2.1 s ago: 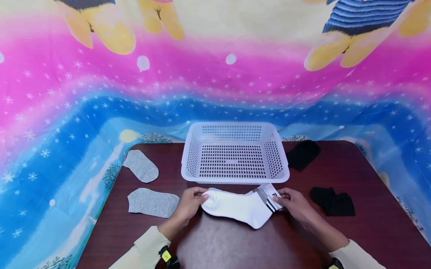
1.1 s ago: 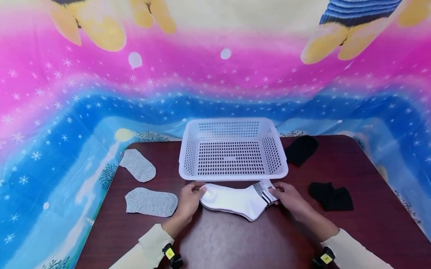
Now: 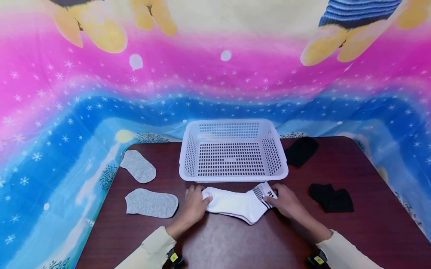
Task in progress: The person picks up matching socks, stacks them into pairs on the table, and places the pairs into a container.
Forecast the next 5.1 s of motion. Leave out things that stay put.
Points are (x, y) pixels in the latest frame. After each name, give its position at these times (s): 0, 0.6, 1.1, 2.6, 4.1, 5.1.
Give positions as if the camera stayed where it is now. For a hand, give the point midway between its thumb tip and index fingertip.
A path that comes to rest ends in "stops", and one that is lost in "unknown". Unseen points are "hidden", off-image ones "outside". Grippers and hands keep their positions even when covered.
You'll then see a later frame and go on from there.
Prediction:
pair of white socks with black stripes: (240, 203) (240, 204) (240, 205) (242, 212) (233, 143) (230, 154)
left hand: (210, 194) (211, 194) (211, 196) (202, 197) (202, 130) (205, 139)
right hand: (271, 194) (271, 195) (271, 197) (281, 200) (262, 130) (257, 146)

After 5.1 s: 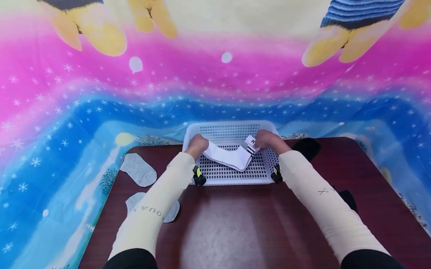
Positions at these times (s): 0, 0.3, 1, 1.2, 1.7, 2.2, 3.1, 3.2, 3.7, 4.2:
gray ankle sock: (154, 207) (154, 207) (154, 207) (154, 207) (154, 207) (145, 206) (181, 212) (190, 214) (233, 222) (239, 224)
left hand: (206, 142) (209, 143) (205, 149) (182, 162) (124, 197) (129, 197) (165, 200) (172, 204) (212, 215) (215, 210)
right hand: (259, 147) (258, 151) (254, 145) (250, 141) (209, 195) (171, 200) (207, 205) (216, 207) (253, 211) (257, 213)

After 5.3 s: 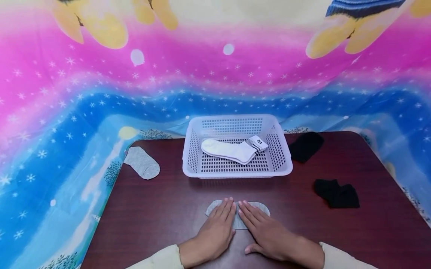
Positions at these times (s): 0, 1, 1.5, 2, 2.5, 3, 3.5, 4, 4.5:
gray ankle sock: (238, 214) (238, 214) (238, 214) (238, 214) (238, 214) (239, 209) (239, 207) (238, 205) (241, 200)
left hand: (236, 218) (222, 216) (219, 209) (221, 212) (221, 207) unknown
right hand: (245, 233) (258, 219) (254, 216) (256, 213) (256, 214) (246, 217) (244, 210) (245, 208) (249, 202)

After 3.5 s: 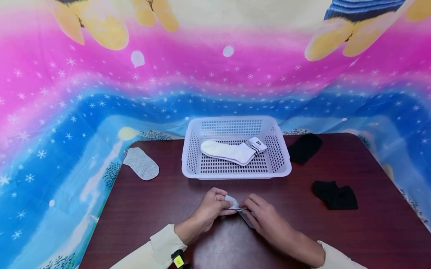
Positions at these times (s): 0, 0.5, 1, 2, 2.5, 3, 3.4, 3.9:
gray ankle sock: (238, 208) (237, 206) (240, 201) (243, 212) (245, 215) (244, 216) stops
left hand: (232, 200) (231, 198) (236, 205) (233, 206) (235, 206) (235, 222) (233, 225) (232, 228)
right hand: (243, 211) (244, 209) (248, 203) (268, 215) (270, 215) (255, 227) (259, 224) (253, 228)

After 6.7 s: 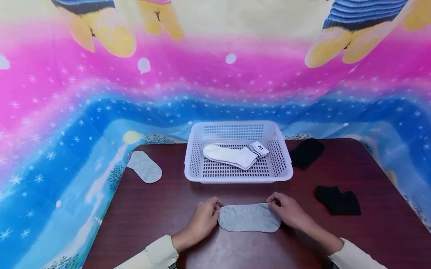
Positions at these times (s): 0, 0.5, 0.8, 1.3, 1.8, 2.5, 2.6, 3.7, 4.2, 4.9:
gray ankle sock: (249, 217) (249, 217) (248, 214) (250, 212) (247, 211) (248, 210) (248, 209) (245, 201) stops
left hand: (223, 207) (245, 225) (242, 232) (241, 227) (241, 228) (239, 225) (237, 227) (234, 216) (167, 184) (141, 162)
right hand: (270, 204) (251, 223) (254, 223) (261, 216) (254, 222) (264, 217) (263, 221) (262, 214) (217, 212) (154, 182)

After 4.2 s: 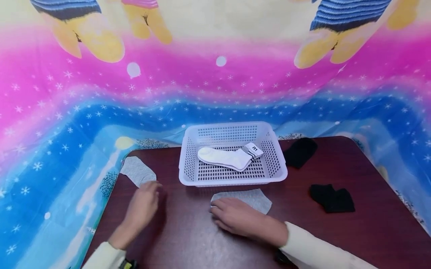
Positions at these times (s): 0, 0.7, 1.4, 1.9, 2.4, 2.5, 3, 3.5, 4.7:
gray ankle sock: (138, 170) (141, 172) (144, 176) (143, 184) (153, 197) (157, 199) (203, 219) (236, 235) (237, 242)
left hand: (161, 189) (135, 168) (135, 174) (135, 182) (147, 188) (150, 188) (187, 208) (221, 225) (228, 255)
right hand: (213, 216) (148, 187) (154, 189) (154, 194) (167, 205) (174, 207) (230, 216) (266, 229) (256, 254)

